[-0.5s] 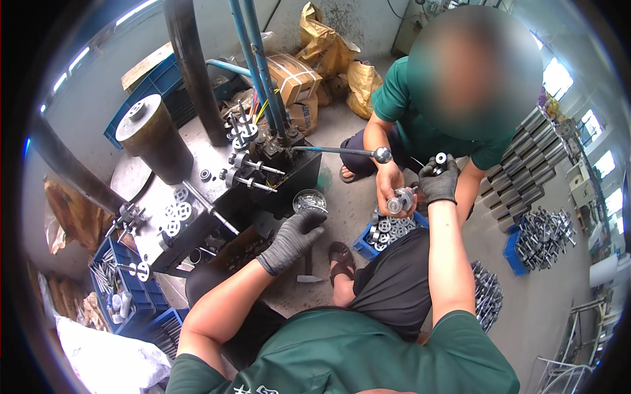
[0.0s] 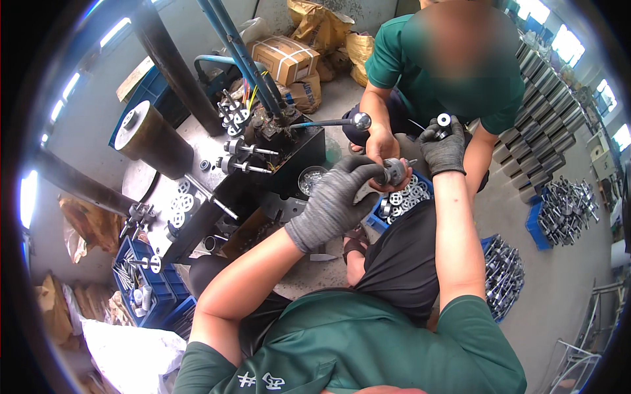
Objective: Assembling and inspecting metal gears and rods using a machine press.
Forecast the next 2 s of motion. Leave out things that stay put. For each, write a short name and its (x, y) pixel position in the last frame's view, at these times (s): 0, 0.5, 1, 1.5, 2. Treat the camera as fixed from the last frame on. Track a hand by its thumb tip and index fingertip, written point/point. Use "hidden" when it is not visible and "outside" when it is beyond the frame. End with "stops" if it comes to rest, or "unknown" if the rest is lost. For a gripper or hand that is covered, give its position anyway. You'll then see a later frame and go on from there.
metal shaft with gear: (394, 172) (372, 204) (324, 259) (305, 272) (281, 289)
small cylindrical metal pinion: (444, 124) (436, 128) (432, 126) (417, 134) (401, 124)
left hand: (370, 195)/(378, 169) (364, 224)/(367, 217) (316, 265)/(311, 259) (293, 285)/(291, 282) (257, 154)/(252, 149)
right hand: (455, 117)/(441, 117) (446, 120)/(437, 119) (439, 116)/(429, 115) (426, 116)/(418, 115) (411, 111)/(403, 107)

